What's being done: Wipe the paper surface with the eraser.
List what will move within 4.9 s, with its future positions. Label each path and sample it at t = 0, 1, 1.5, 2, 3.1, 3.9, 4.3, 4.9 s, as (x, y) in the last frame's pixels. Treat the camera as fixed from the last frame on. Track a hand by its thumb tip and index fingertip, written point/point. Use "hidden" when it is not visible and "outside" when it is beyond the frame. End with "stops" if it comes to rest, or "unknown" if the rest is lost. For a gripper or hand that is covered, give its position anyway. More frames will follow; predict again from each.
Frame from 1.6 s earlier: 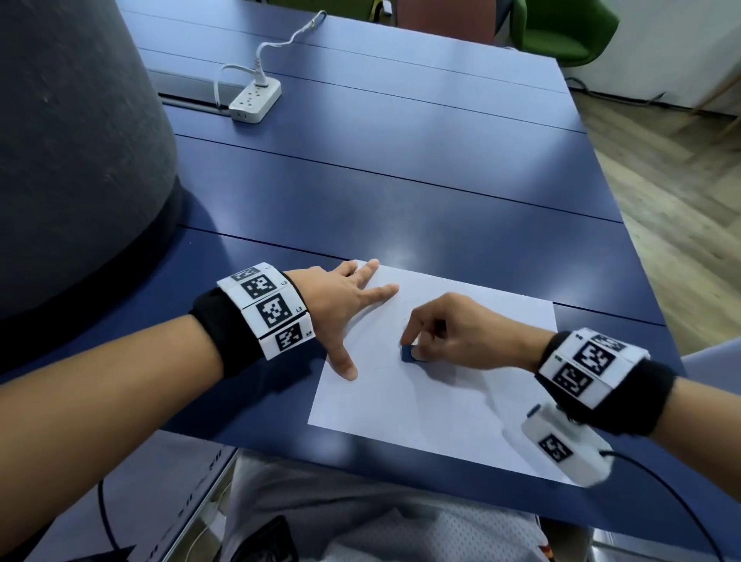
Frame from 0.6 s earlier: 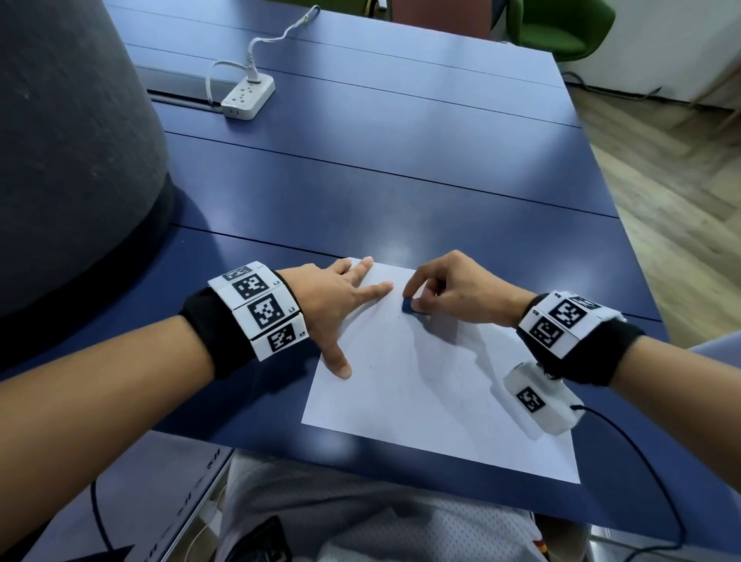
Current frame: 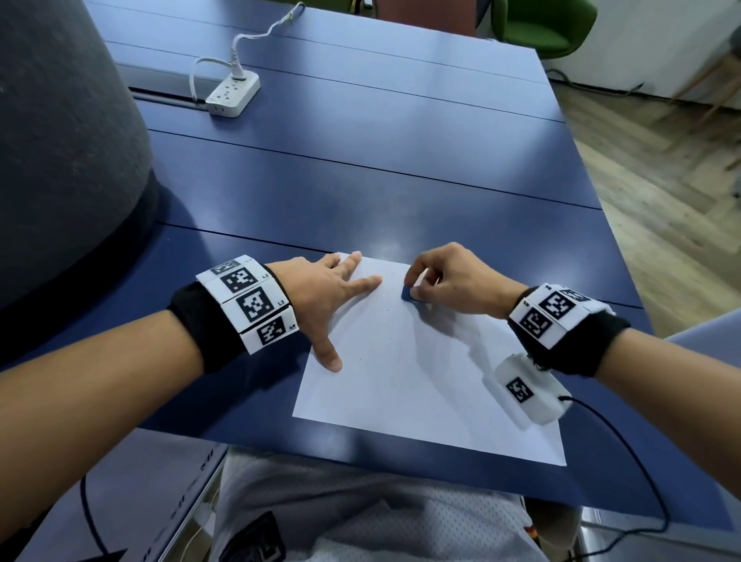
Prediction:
small blue eraser: (408, 293) (409, 307) (396, 354) (391, 358) (392, 343) (405, 336) (408, 342) (402, 363)
right hand: (416, 293)/(407, 292) (417, 305)/(410, 302) (406, 351)/(399, 350) (395, 356)/(391, 352) (401, 339)/(393, 340) (411, 332)/(403, 330) (423, 337)/(408, 338) (418, 355)/(402, 358)

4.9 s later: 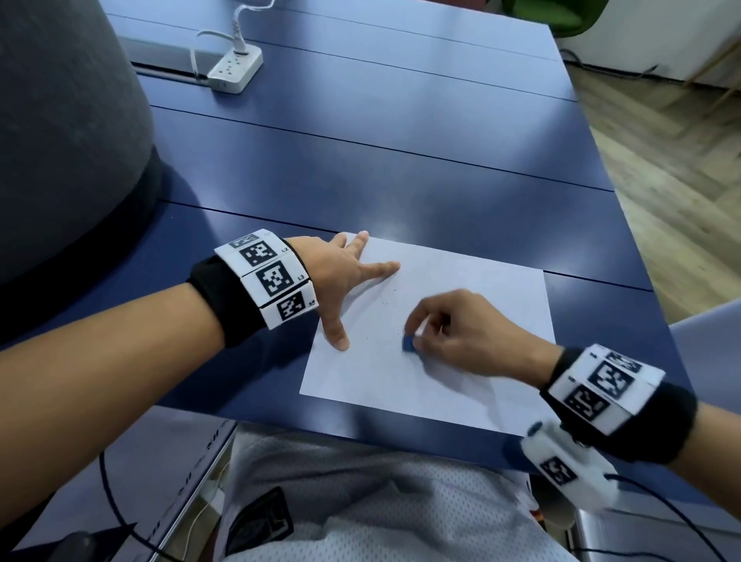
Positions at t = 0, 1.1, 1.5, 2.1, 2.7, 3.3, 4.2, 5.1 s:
small blue eraser: (409, 343) (410, 308) (483, 374) (486, 377) (486, 379) (484, 379) (486, 374) (433, 265)
left hand: (339, 348)/(396, 259) (340, 348)/(398, 258) (340, 349)/(385, 257) (442, 457)/(455, 377) (384, 363)/(354, 289) (400, 325)/(371, 265) (401, 311)/(395, 243) (396, 337)/(402, 261)
right hand: (425, 335)/(409, 338) (424, 306)/(410, 306) (482, 380)/(473, 374) (481, 385)/(475, 377) (483, 386)/(476, 385) (480, 388)/(475, 384) (479, 385)/(474, 375) (439, 264)/(433, 261)

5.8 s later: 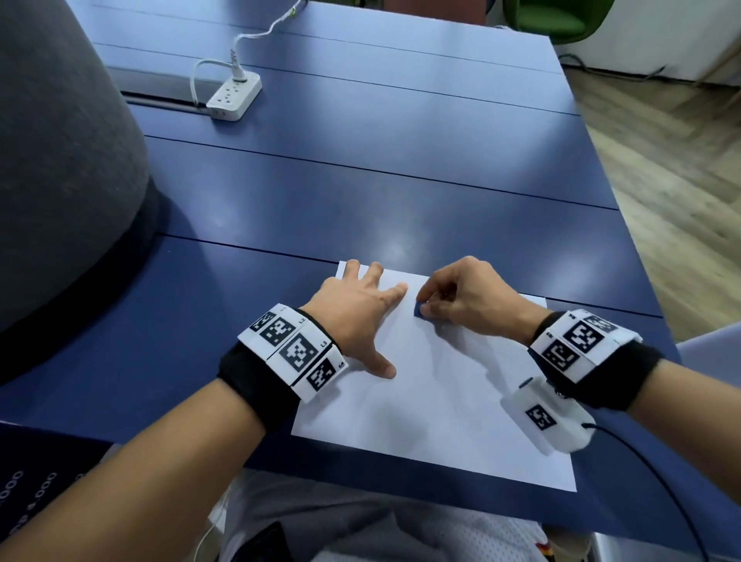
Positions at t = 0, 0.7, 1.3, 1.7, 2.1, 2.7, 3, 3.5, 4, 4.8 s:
small blue eraser: (420, 311) (424, 310) (433, 333) (429, 315) (430, 298) (429, 321) (440, 355) (436, 320) (428, 317) (433, 297)
left hand: (392, 375)/(401, 287) (391, 375)/(400, 289) (391, 375)/(402, 286) (391, 374)/(401, 287) (391, 374)/(401, 288) (394, 373)/(414, 289) (391, 392)/(414, 290) (388, 401)/(414, 288) stops
right hand: (427, 307)/(422, 308) (435, 308)/(428, 309) (440, 331)/(433, 329) (437, 315)/(430, 314) (437, 299)/(433, 299) (438, 323)/(432, 321) (449, 352)/(441, 352) (443, 318)/(439, 319) (436, 314)/(432, 313) (440, 296)/(436, 297)

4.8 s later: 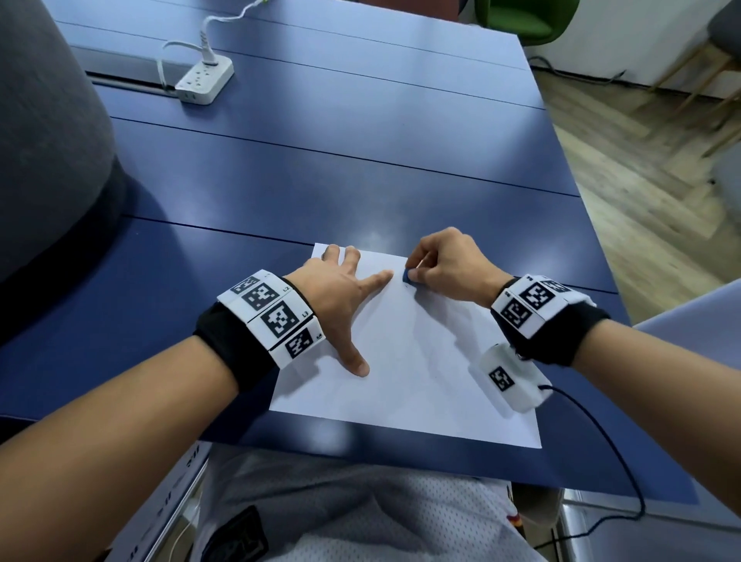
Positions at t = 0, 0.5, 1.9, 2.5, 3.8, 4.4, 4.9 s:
small blue eraser: (408, 276) (396, 353) (406, 363) (385, 378) (395, 298) (396, 302) (414, 279)
right hand: (414, 275)/(411, 276) (404, 354)/(399, 352) (413, 363)/(407, 362) (392, 375)/(384, 373) (401, 298)/(396, 293) (405, 301)/(398, 300) (420, 282)/(416, 279)

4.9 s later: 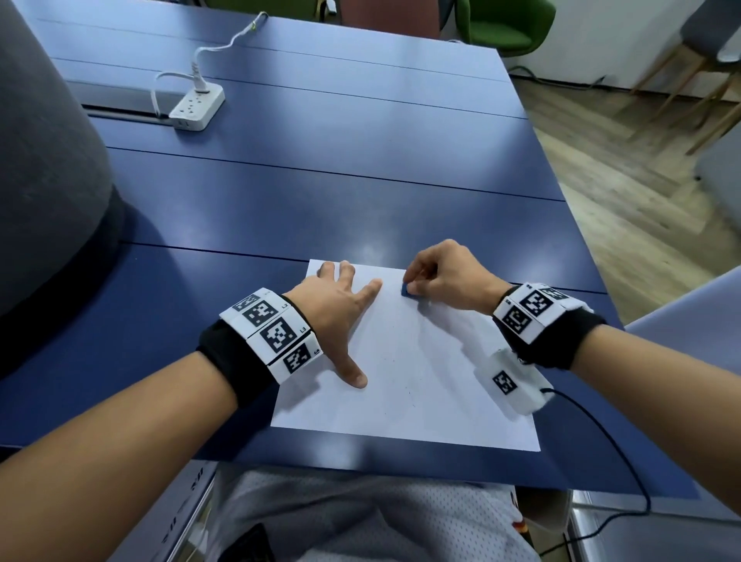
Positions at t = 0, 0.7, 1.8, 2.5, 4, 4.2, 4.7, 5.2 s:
small blue eraser: (408, 290) (404, 297) (450, 359) (482, 400) stops
left hand: (361, 386)/(375, 276) (360, 386)/(381, 276) (361, 387)/(382, 277) (420, 414)/(389, 323) (377, 347)/(341, 277) (424, 354)/(410, 286) (373, 320)/(323, 267) (373, 341)/(325, 283)
right hand: (413, 292)/(410, 289) (409, 299)/(407, 297) (452, 359)/(445, 355) (475, 406)/(469, 405) stops

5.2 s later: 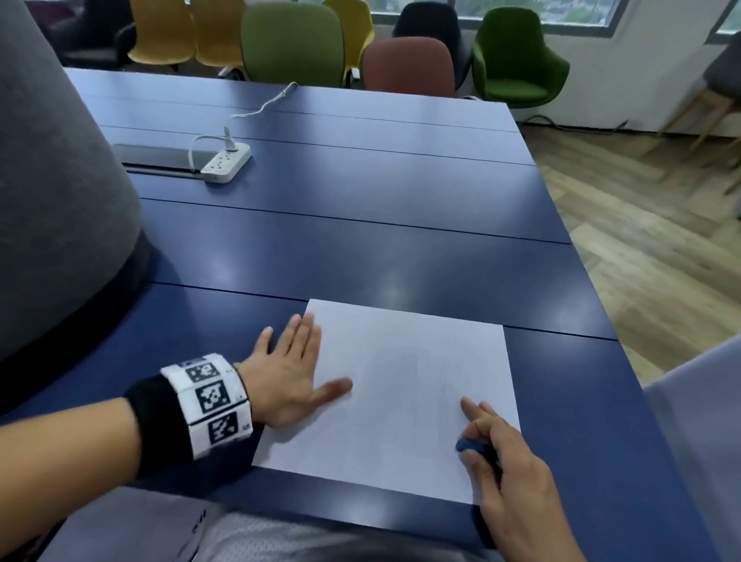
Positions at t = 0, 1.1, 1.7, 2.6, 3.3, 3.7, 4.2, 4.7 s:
small blue eraser: (471, 446) (473, 444) (400, 388) (397, 437) (402, 352) (397, 365) (388, 341) (392, 364)
left hand: (356, 383)/(321, 323) (400, 407)/(400, 343) (335, 450)/(367, 332) (335, 450)/(375, 333) stops
right hand: (464, 459)/(458, 454) (465, 454)/(463, 454) (402, 392)/(401, 390) (403, 436)/(394, 436) (407, 347)/(401, 348) (402, 361)/(396, 363) (390, 338)/(387, 339) (396, 359)/(390, 361)

